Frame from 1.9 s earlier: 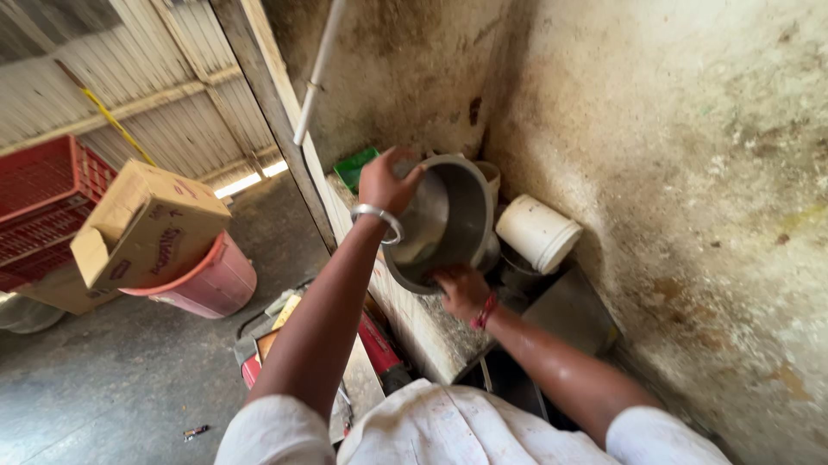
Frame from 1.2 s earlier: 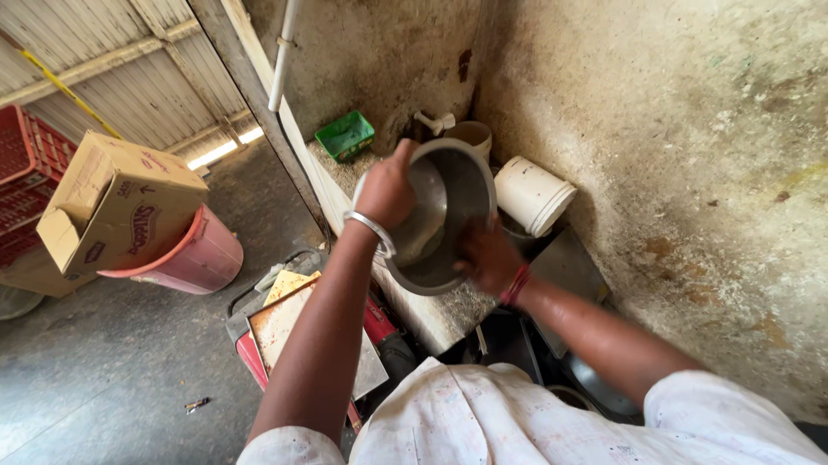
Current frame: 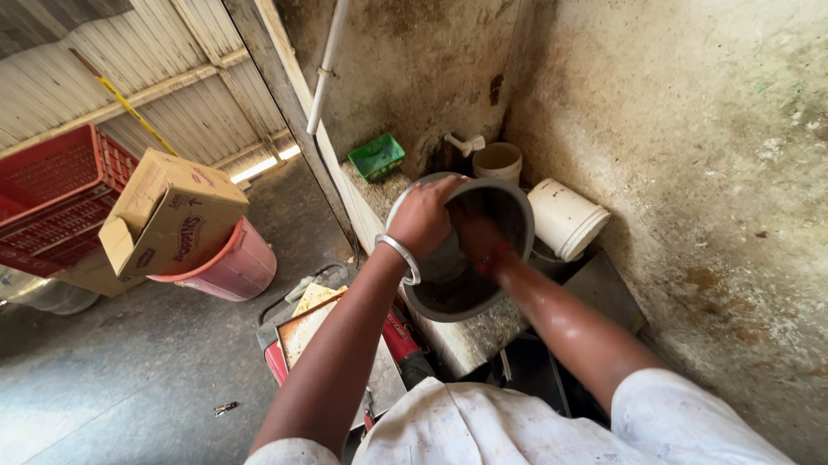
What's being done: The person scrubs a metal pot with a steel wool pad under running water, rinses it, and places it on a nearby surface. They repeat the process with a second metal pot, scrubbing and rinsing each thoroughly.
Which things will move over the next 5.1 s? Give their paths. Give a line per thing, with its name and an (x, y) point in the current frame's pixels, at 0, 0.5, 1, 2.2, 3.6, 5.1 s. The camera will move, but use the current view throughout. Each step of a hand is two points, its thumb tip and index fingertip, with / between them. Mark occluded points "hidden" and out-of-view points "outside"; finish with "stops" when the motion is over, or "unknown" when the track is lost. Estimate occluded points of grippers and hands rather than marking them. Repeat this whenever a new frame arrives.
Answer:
large steel pot: (462, 247) (458, 245) (457, 236) (474, 235) (477, 238) (476, 242)
left hand: (439, 206)/(463, 176) (431, 208)/(455, 176) (422, 194)/(441, 162) (453, 185)/(467, 161) (484, 185)/(471, 168) (487, 198)/(466, 177)
right hand: (451, 225)/(445, 196) (446, 230)/(441, 207) (441, 236)/(432, 222) (414, 223)/(406, 194) (462, 284)/(453, 270) (444, 293)/(425, 283)

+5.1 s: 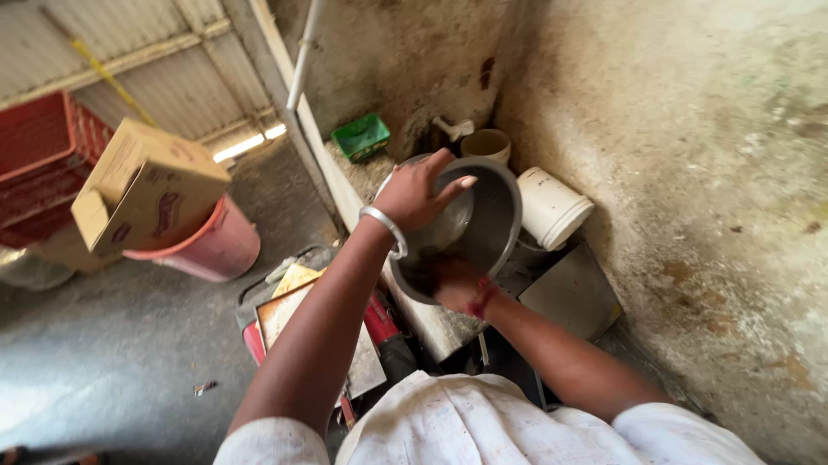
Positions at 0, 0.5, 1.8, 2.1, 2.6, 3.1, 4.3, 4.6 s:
large steel pot: (457, 227) (457, 223) (428, 215) (421, 208) (402, 204) (409, 189) (432, 211) (423, 197)
steel wool pad: (424, 276) (430, 279) (508, 196) (475, 167) (433, 179) (384, 192) (402, 144) (394, 208)
left hand: (469, 183)/(450, 161) (456, 160)/(444, 159) (428, 231)/(409, 239) (425, 227)/(413, 242) (371, 208)/(368, 240) (381, 190)/(383, 225) (410, 239)/(400, 237) (409, 222)/(392, 209)
right hand: (425, 278)/(407, 268) (428, 305)/(423, 274) (521, 190)/(516, 179) (478, 153)/(459, 147) (389, 202)/(383, 163) (395, 203)/(379, 164) (407, 150)/(396, 133) (413, 210)/(391, 181)

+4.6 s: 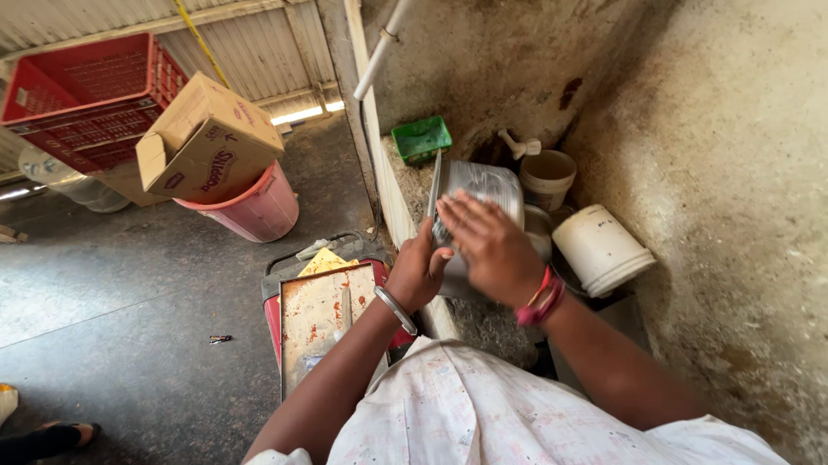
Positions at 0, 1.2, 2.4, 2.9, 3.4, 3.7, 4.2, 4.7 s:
large steel pot: (476, 220) (484, 216) (482, 235) (479, 224) (467, 240) (467, 246) (445, 242) (408, 278)
steel wool pad: (444, 227) hidden (460, 205) (475, 207) (530, 220) (556, 226) (530, 218) hidden
left hand: (456, 244)/(440, 223) (452, 197)/(439, 219) (447, 227)/(449, 205) (438, 222)/(437, 207) (421, 235)/(420, 243) (420, 243)/(419, 256) (384, 245)/(389, 253) (334, 280)/(337, 273)
right hand: (464, 233)/(447, 198) (495, 227)/(481, 202) (478, 216)/(470, 179) (490, 226)/(479, 195) (487, 257)/(465, 234) (566, 207)/(558, 195) (530, 190)/(528, 196) (531, 149)/(519, 161)

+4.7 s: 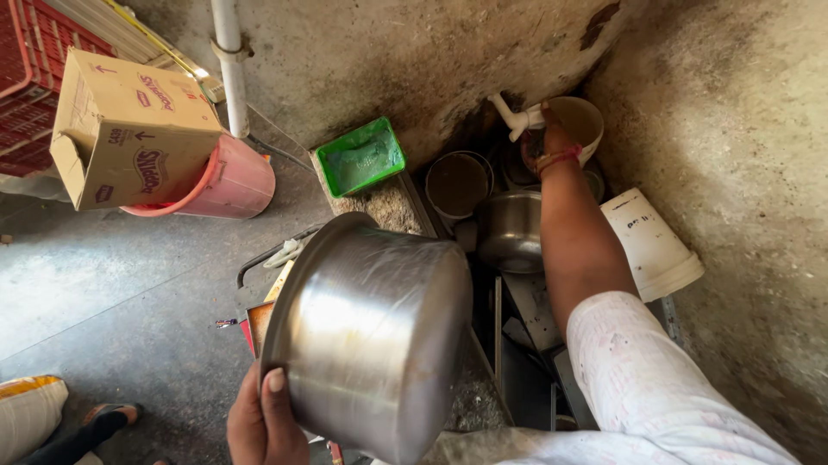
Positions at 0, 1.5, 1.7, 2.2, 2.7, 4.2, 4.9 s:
large steel pot: (373, 338) (459, 329) (449, 330) (458, 289) (456, 331) (462, 309) (394, 308)
steel wool pad: hidden (510, 187) (459, 281) (454, 150) hidden hidden hidden
left hand: (272, 374)/(282, 348) (399, 340)/(394, 338) (400, 323)/(396, 315) (405, 274)/(400, 271) (413, 304)/(416, 304) (429, 298)/(426, 290) (382, 327)/(394, 319)
right hand: (544, 91)/(528, 107) (515, 190)/(492, 173) (441, 335)/(426, 274) (449, 178)/(458, 135) (441, 362)/(424, 322) (467, 357)/(477, 307) (407, 379)/(382, 352)

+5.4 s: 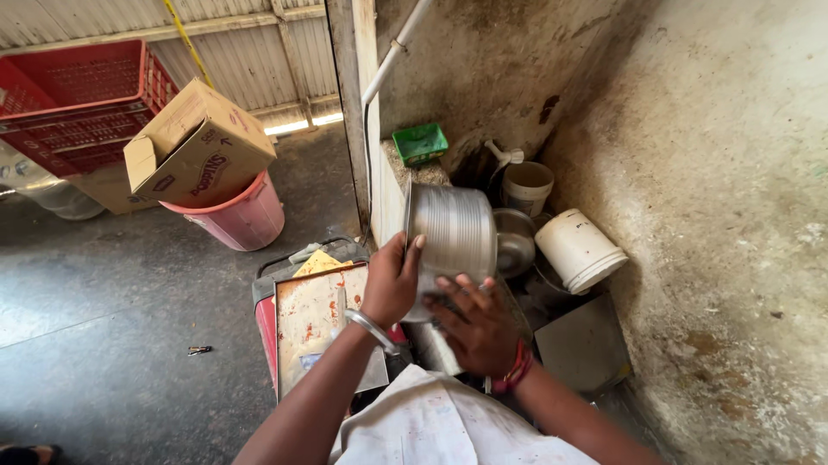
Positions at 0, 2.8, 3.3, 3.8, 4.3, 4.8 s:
large steel pot: (446, 245) hidden hidden (367, 321) (367, 322) (391, 296)
steel wool pad: (433, 304) (420, 142) stops
white plastic tap: (511, 156) (511, 156) (500, 174) (502, 179) (495, 179) (510, 158)
right hand: (440, 324)/(429, 294) (514, 163)/(508, 169) (511, 154)/(504, 164) (524, 163)/(505, 168) (493, 164)/(486, 182) (489, 191)/(471, 192)

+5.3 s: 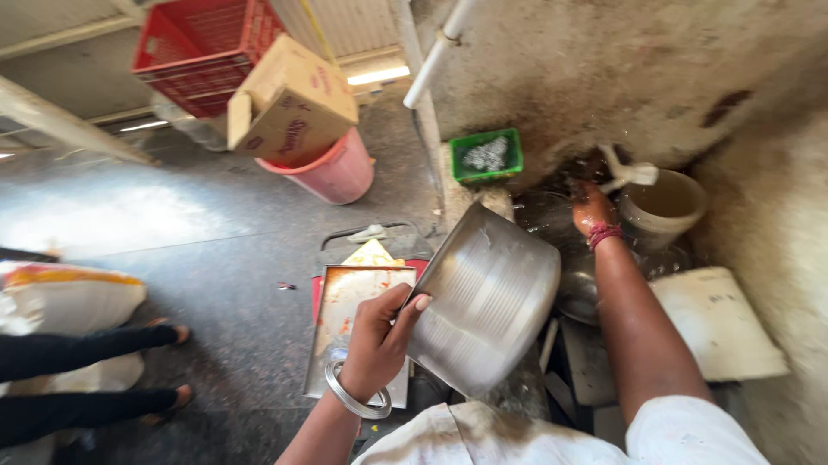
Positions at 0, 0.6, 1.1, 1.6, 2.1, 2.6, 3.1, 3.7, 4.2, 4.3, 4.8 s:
large steel pot: (485, 297) (583, 261) (555, 230) (559, 224) (551, 235) (572, 247) stops
left hand: (426, 296)/(404, 317) (619, 260)/(620, 249) (556, 233)/(542, 206) (573, 252)/(553, 220) (559, 302)/(542, 269) (510, 338)/(518, 319) (501, 336)/(514, 325) (502, 336)/(513, 331) (512, 339)/(524, 335) stops
right hand: (579, 164)/(576, 165) (634, 288)/(629, 285) (595, 246)/(569, 261) (599, 223)/(566, 245) (542, 267)/(557, 267) (570, 296)/(576, 285) (559, 307)/(565, 296) (557, 299)/(572, 289) stops

